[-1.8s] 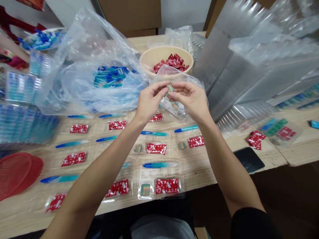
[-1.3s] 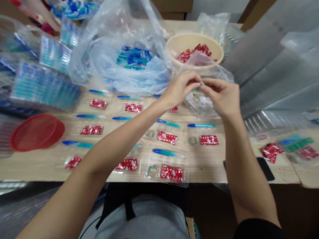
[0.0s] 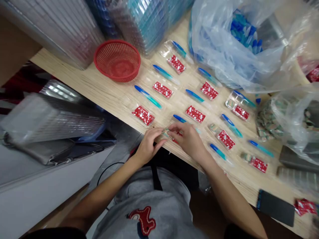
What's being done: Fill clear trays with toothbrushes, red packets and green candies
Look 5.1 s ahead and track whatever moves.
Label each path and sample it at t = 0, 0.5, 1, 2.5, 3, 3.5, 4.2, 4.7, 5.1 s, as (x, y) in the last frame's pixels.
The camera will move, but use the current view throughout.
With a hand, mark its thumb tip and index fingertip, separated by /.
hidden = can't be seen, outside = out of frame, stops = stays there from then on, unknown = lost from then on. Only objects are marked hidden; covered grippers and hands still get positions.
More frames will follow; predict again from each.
green striped candy: hidden hidden hidden hidden hidden (318, 116) outside outside outside
right hand: (168, 132)/(167, 132) (167, 133)/(166, 134) (164, 139)/(162, 135) (305, 108)/(303, 107) unknown

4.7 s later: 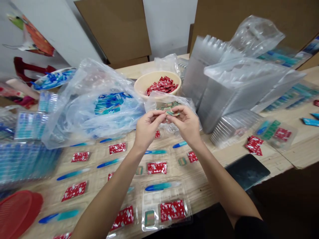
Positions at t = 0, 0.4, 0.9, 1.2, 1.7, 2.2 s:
green striped candy: (168, 112) (169, 111) (170, 114) (169, 112) (168, 110) (174, 117)
left hand: (168, 115)/(166, 114) (165, 113)/(167, 112) (167, 115)/(170, 110) (165, 115)/(168, 112) (167, 112)/(165, 108) (171, 118)/(173, 117)
right hand: (166, 116)/(171, 112) (169, 114)/(171, 112) (173, 114)/(174, 113) (174, 113)/(175, 112) (175, 109)/(173, 106) (183, 94)/(171, 102)

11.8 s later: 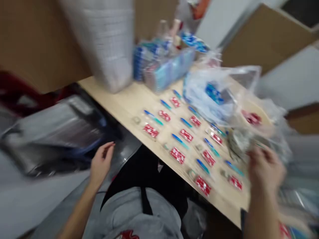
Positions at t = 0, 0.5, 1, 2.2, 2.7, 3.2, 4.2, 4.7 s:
green striped candy: hidden (227, 170) (232, 176) (234, 176) (241, 182) (246, 183) (215, 159) (197, 138)
left hand: (115, 145)/(115, 142) (220, 167)/(223, 167) (227, 172)/(229, 173) (226, 168)/(225, 168) (236, 181)/(233, 179) (240, 183)/(242, 181) (205, 160)/(222, 154) (187, 148)/(193, 138)

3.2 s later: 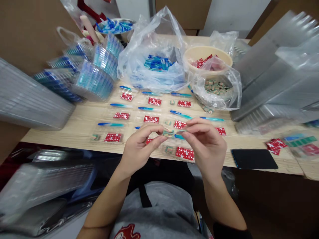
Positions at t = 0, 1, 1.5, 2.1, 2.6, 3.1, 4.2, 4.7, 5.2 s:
green striped candy: (168, 133) (167, 122) (145, 114) (132, 116) (132, 115) (132, 114) (124, 105) (125, 108) (132, 115)
left hand: (165, 136)/(168, 133) (162, 131)/(166, 117) (140, 132)/(138, 119) (119, 133)/(122, 126) (113, 133)/(116, 126) (113, 132)/(115, 125) (125, 110)/(124, 110) (126, 114)/(126, 109) (109, 116)/(110, 112)
right hand: (180, 132)/(184, 132) (167, 129)/(167, 124) (146, 116)/(148, 115) (134, 117)/(135, 117) (134, 115)/(135, 118) (136, 114)/(135, 114) (127, 108)/(127, 106) (126, 109)/(128, 108) (134, 116)/(133, 117)

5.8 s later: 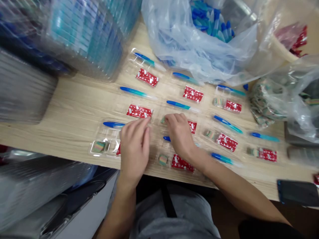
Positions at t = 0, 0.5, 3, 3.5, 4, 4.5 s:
green striped candy: (163, 120) hidden (178, 129) hidden hidden hidden
left hand: (149, 130)/(153, 120) (165, 131)/(167, 122) (173, 145)/(166, 133) (202, 147)/(191, 134) (204, 147)/(193, 135) outside

